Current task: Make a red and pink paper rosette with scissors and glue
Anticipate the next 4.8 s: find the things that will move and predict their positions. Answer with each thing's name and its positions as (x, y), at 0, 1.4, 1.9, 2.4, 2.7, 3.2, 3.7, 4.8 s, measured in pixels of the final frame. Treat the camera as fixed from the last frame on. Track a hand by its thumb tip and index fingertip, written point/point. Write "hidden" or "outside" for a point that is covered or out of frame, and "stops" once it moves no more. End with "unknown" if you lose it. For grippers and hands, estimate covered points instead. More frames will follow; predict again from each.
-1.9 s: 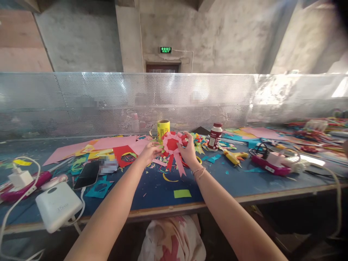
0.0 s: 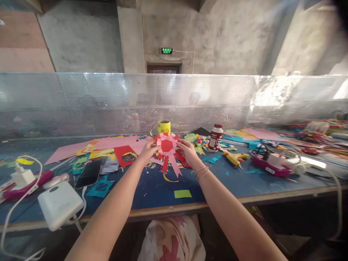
red and pink paper rosette: (166, 146) (164, 144) (166, 149) (166, 148) (165, 151) (163, 158) stops
left hand: (162, 146)/(161, 142) (160, 145)/(159, 142) (157, 144)/(157, 147) (159, 150)/(156, 144) (160, 153)/(157, 147) (143, 151)/(143, 149) (146, 156)/(145, 154) (138, 154)/(138, 152)
right hand: (177, 143)/(177, 141) (180, 140)/(176, 144) (173, 151)/(175, 148) (175, 150)/(176, 147) (174, 151)/(175, 149) (182, 156)/(178, 152) (185, 160)/(186, 154) (179, 147)/(183, 145)

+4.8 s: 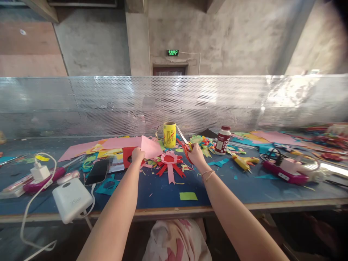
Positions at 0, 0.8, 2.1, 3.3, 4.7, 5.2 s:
pink paper sheet: (151, 148) (142, 135) (155, 129) (155, 129) (166, 139) (157, 133)
red-handled scissors: (186, 144) (184, 145) (180, 150) hidden (191, 145) (182, 150)
left hand: (144, 154)/(144, 152) (141, 142)/(140, 143) (156, 141)/(155, 139) (152, 139)/(153, 138) (159, 145)/(157, 143) (152, 140)/(151, 138)
right hand: (185, 149)/(189, 147) (182, 149)/(187, 147) (176, 151)/(182, 152) unknown

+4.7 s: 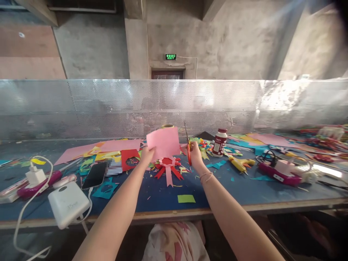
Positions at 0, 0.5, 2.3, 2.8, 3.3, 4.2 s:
pink paper sheet: (164, 142) (156, 136) (159, 137) (161, 137) (165, 139) (166, 140)
red-handled scissors: (189, 147) (180, 153) (181, 151) (181, 150) (182, 151) (184, 151)
left hand: (157, 148)/(156, 146) (150, 142)/(149, 141) (152, 142)/(151, 142) (155, 144)/(153, 143) (158, 146)/(157, 144) (161, 148)/(160, 146)
right hand: (182, 147)/(188, 145) (175, 153)/(182, 154) (174, 151)/(179, 158) (175, 149)/(179, 156) (178, 147)/(180, 158) (179, 145)/(182, 157)

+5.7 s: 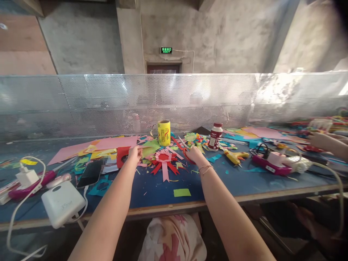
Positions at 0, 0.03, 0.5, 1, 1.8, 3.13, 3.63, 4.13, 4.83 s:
red-handled scissors: (183, 149) (183, 149) (192, 156) stops
small pink paper strip: (175, 153) (175, 153) (175, 153) (170, 150) (159, 144) (171, 147) stops
yellow hot glue gun: (235, 157) (235, 157) (235, 157) (235, 157) (235, 157) (235, 157) (235, 157) (235, 156) (227, 132)
left hand: (141, 147)/(140, 147) (141, 147)/(141, 147) (159, 149)/(157, 153) (162, 152)/(161, 154) (162, 144)/(157, 145) (174, 150)/(171, 151) (171, 148)/(169, 150) stops

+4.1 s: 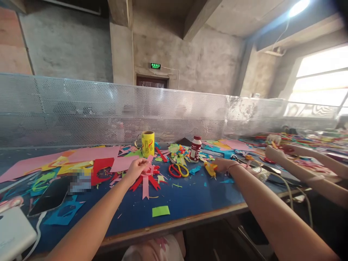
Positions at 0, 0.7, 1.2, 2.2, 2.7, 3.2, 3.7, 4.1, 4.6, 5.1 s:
small pink paper strip: (149, 161) (149, 160) (152, 163) (154, 166) (153, 164) (151, 160) (150, 158) (150, 157) (146, 156) (149, 157)
yellow hot glue gun: (211, 168) (202, 147) (176, 157) (173, 159) (172, 159) (174, 159) (188, 163) (185, 168) (189, 172) (189, 172)
left hand: (151, 162)/(149, 164) (150, 162)/(149, 163) (154, 166)/(152, 167) (154, 169)/(154, 169) (154, 167)/(153, 167) (152, 163)/(150, 164) (150, 161)/(147, 162) (149, 160)/(146, 161) (146, 157)/(144, 159) (149, 160)/(147, 161)
right hand: (219, 171)/(213, 167) (200, 154)/(207, 149) (174, 163)/(178, 161) (174, 166)/(177, 165) (175, 166)/(178, 165) (174, 166)/(179, 162) (184, 165)/(193, 165) (176, 166)/(176, 163) (152, 160)/(152, 161) (151, 159)/(150, 159)

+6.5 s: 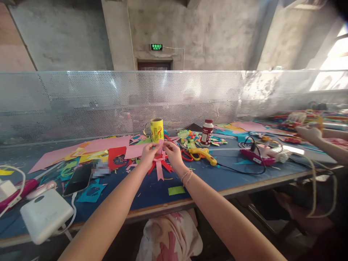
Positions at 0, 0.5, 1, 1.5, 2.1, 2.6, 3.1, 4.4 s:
right hand: (163, 146)/(160, 144) (163, 146)/(161, 144) (162, 146)/(160, 144) (163, 146)/(160, 144) (163, 146)/(161, 145) (164, 144)/(166, 146) (165, 144)/(167, 146) (166, 144)/(169, 145)

